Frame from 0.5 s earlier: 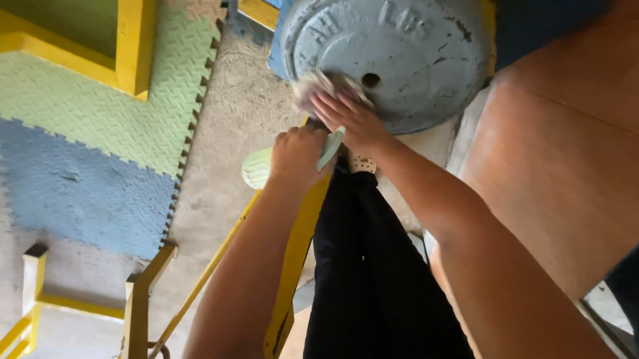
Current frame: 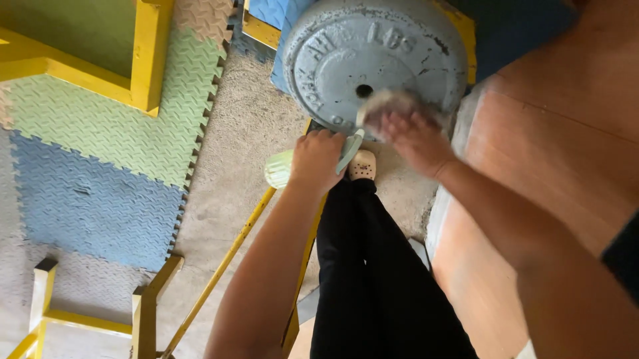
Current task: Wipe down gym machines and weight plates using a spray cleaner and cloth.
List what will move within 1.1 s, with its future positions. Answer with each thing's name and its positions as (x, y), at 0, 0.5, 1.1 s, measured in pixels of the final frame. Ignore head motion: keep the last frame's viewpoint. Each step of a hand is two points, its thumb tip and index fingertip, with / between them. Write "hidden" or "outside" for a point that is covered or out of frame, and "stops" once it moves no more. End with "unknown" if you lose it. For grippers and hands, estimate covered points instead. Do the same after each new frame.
pale green spray bottle: (300, 165) (285, 173) (284, 166)
dirty beige cleaning cloth: (394, 112) (339, 40) (318, 105)
left hand: (339, 164)/(339, 145) (326, 166)/(321, 153) (324, 167)/(324, 150)
right hand: (395, 137)/(379, 119) (345, 85)/(327, 67) (315, 138)/(305, 119)

